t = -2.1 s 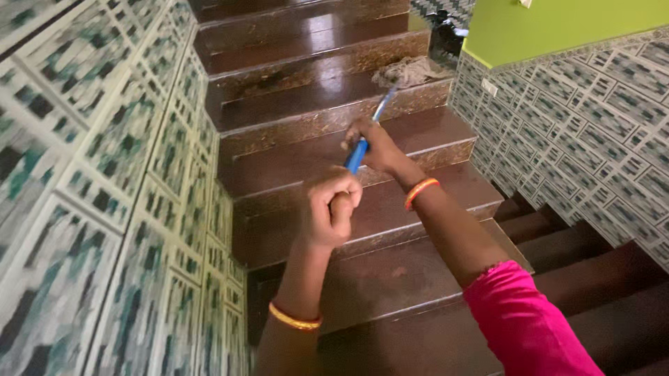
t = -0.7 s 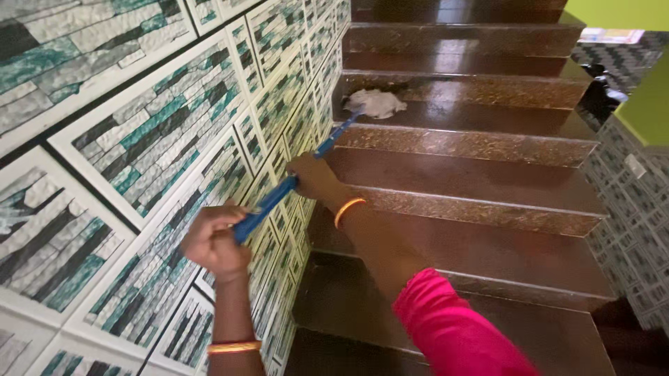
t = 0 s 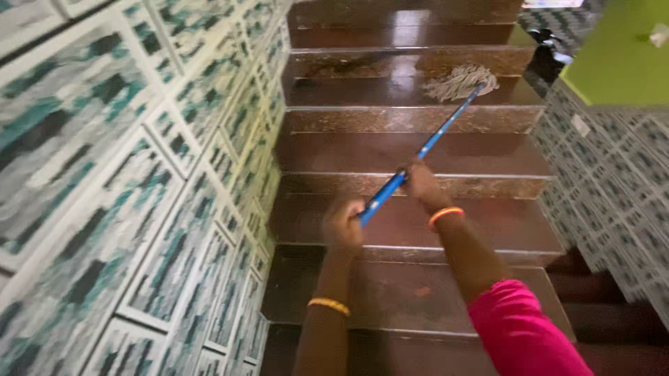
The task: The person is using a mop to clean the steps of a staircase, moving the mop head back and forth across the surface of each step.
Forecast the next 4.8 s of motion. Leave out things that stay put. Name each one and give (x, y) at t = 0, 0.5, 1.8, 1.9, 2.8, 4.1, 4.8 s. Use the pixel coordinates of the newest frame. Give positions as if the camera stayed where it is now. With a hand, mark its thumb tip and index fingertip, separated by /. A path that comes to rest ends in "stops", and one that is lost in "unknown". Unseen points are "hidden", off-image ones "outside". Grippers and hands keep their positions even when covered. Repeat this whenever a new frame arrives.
blue-handled string mop: (425, 150) (525, 149) (255, 151) (257, 151) (323, 140) (459, 132) (288, 132)
left hand: (352, 211)/(359, 207) (529, 229)/(521, 237) (263, 235)/(264, 233) (250, 219)/(250, 219) (247, 190)/(247, 191) (404, 188)/(406, 177) (329, 226)/(309, 201)
right hand: (400, 183)/(399, 175) (485, 170)/(496, 167) (258, 191)/(265, 184) (260, 190)/(267, 181) (295, 173)/(299, 163) (407, 166)/(416, 158) (296, 177)/(296, 164)

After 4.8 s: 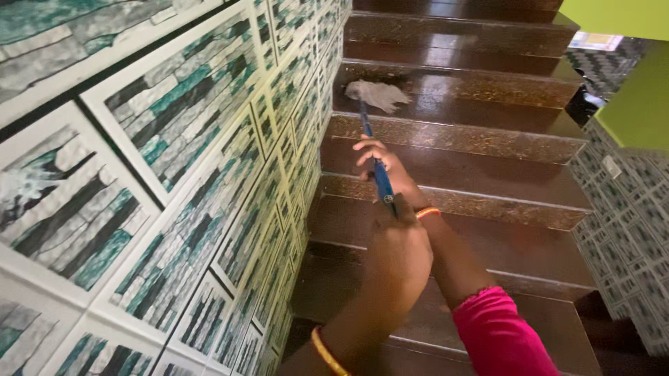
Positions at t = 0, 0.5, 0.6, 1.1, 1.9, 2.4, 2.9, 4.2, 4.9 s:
blue-handled string mop: (369, 133) (353, 140) (343, 138) (383, 150) (530, 169) (556, 173) (488, 136) (357, 130) (491, 155)
left hand: (413, 226)/(393, 199) (388, 192)/(384, 184) (361, 190)/(360, 176) (340, 184)/(348, 174) (481, 216)/(485, 211) (502, 218)/(503, 209) (428, 182)/(424, 173) (342, 177)/(338, 181) (450, 198)/(445, 189)
right hand: (359, 178)/(361, 165) (342, 169)/(357, 171) (332, 169)/(344, 169) (351, 177)/(356, 166) (479, 192)/(484, 190) (496, 196)/(506, 191) (428, 167)/(442, 163) (340, 166)/(338, 153) (451, 181)/(452, 172)

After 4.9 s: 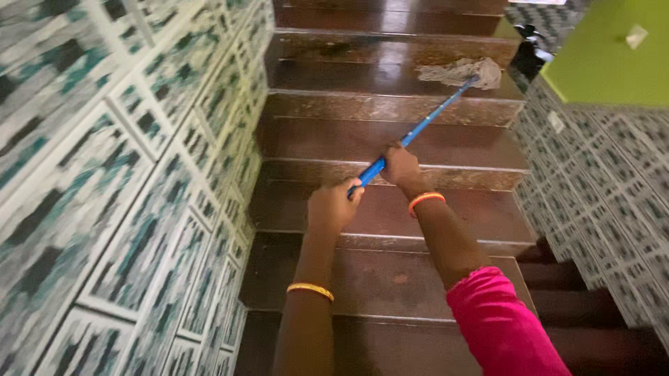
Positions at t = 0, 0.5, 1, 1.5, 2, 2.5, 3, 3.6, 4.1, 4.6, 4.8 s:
blue-handled string mop: (410, 137) (462, 138) (375, 149) (218, 135) (203, 153) (237, 172) (326, 185) (363, 179) (266, 161) (244, 163) (243, 159)
left hand: (362, 188)/(357, 178) (401, 181)/(399, 176) (315, 186)/(313, 195) (200, 232)/(175, 214) (217, 265)/(195, 221) (213, 295)/(223, 274) (269, 299)/(279, 298) (318, 264)/(328, 274) (256, 310)/(248, 321) (151, 232)/(157, 223) (119, 225)/(128, 219)
right hand: (380, 164)/(380, 154) (405, 160)/(419, 163) (334, 167)/(355, 173) (207, 180)/(229, 177) (193, 207)/(211, 195) (228, 214)/(233, 209) (289, 214)/(302, 209) (330, 192)/(342, 190) (275, 183)/(286, 180) (230, 193)/(238, 186) (224, 198)/(220, 186)

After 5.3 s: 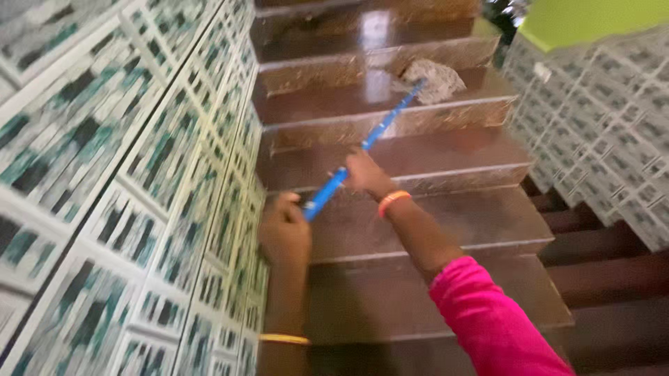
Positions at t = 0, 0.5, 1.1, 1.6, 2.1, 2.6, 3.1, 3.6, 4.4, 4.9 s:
blue-handled string mop: (370, 141) (458, 138) (390, 143) (252, 150) (200, 156) (258, 149) (402, 124) (419, 135) (219, 178) (193, 197)
left hand: (287, 208)/(293, 204) (402, 205)/(401, 196) (297, 212)/(301, 200) (160, 257)/(165, 240) (156, 241)/(156, 230) (139, 251)/(160, 246) (362, 189)/(373, 184) (383, 223)/(396, 227) (166, 329)/(179, 320) outside/(25, 366)
right hand: (333, 178)/(344, 171) (416, 171)/(424, 167) (345, 170)/(352, 167) (233, 190)/(233, 185) (199, 195)/(221, 188) (235, 202)/(230, 192) (356, 157)/(371, 159) (367, 168)/(387, 168) (197, 213)/(219, 213) (160, 250)/(173, 245)

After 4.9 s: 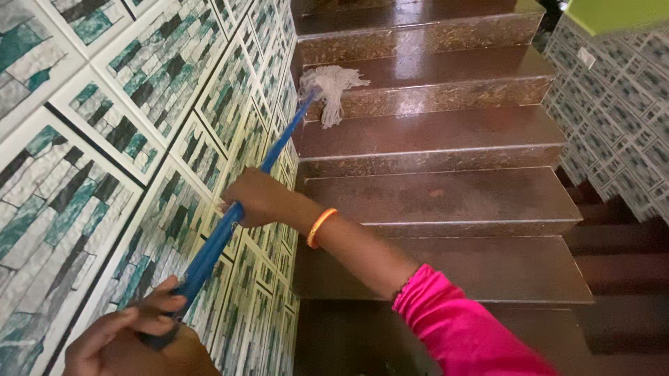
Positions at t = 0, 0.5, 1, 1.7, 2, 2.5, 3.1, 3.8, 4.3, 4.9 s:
blue-handled string mop: (270, 161) (378, 132) (510, 112) (506, 84) (402, 97) (292, 121) (291, 148) (449, 135) (483, 131) (384, 131)
left hand: (113, 345)/(133, 302) (291, 226)/(303, 222) (463, 180)/(480, 181) (473, 145)/(478, 156) (355, 173)/(359, 183) (300, 226)/(309, 228) (191, 271)/(199, 271) (386, 212)/(393, 206) (421, 211)/(431, 200) (263, 223)/(278, 219)
right hand: (228, 213)/(240, 209) (341, 180)/(338, 166) (461, 158)/(461, 151) (461, 110)/(466, 105) (370, 127)/(371, 120) (280, 169)/(289, 164) (266, 200)/(265, 195) (418, 173)/(414, 166) (439, 173)/(443, 159) (326, 169)/(339, 163)

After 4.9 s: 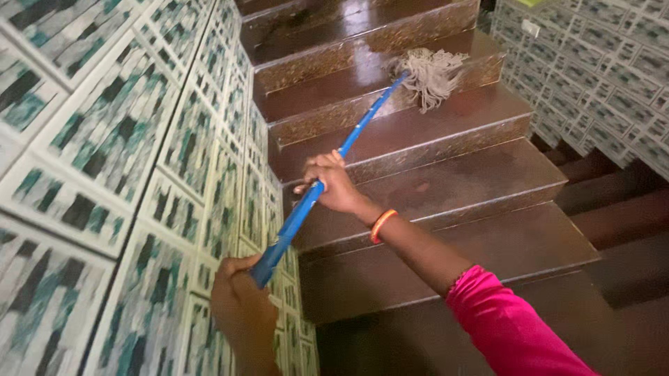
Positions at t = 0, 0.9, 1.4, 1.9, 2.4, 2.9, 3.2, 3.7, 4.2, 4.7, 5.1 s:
blue-handled string mop: (346, 146) (260, 171) (280, 164) (384, 132) (442, 119) (390, 144) (333, 170) (256, 211) (277, 227) (351, 199) (443, 164)
left hand: (239, 272)/(256, 263) (211, 300)/(206, 290) (198, 279)/(208, 277) (335, 210)/(337, 209) (390, 196)/(385, 190) (317, 230)/(315, 223) (262, 275)/(256, 263) (270, 330)/(244, 304) outside (297, 335)/(295, 322) (408, 247)/(401, 240)
right hand: (299, 194)/(311, 186) (252, 220)/(251, 215) (265, 218)/(264, 213) (353, 179)/(358, 171) (399, 165)/(408, 159) (339, 181)/(358, 183) (286, 210)/(307, 207) (232, 264)/(257, 252) (268, 289)/(265, 283) (333, 255)/(330, 244) (403, 206)/(410, 203)

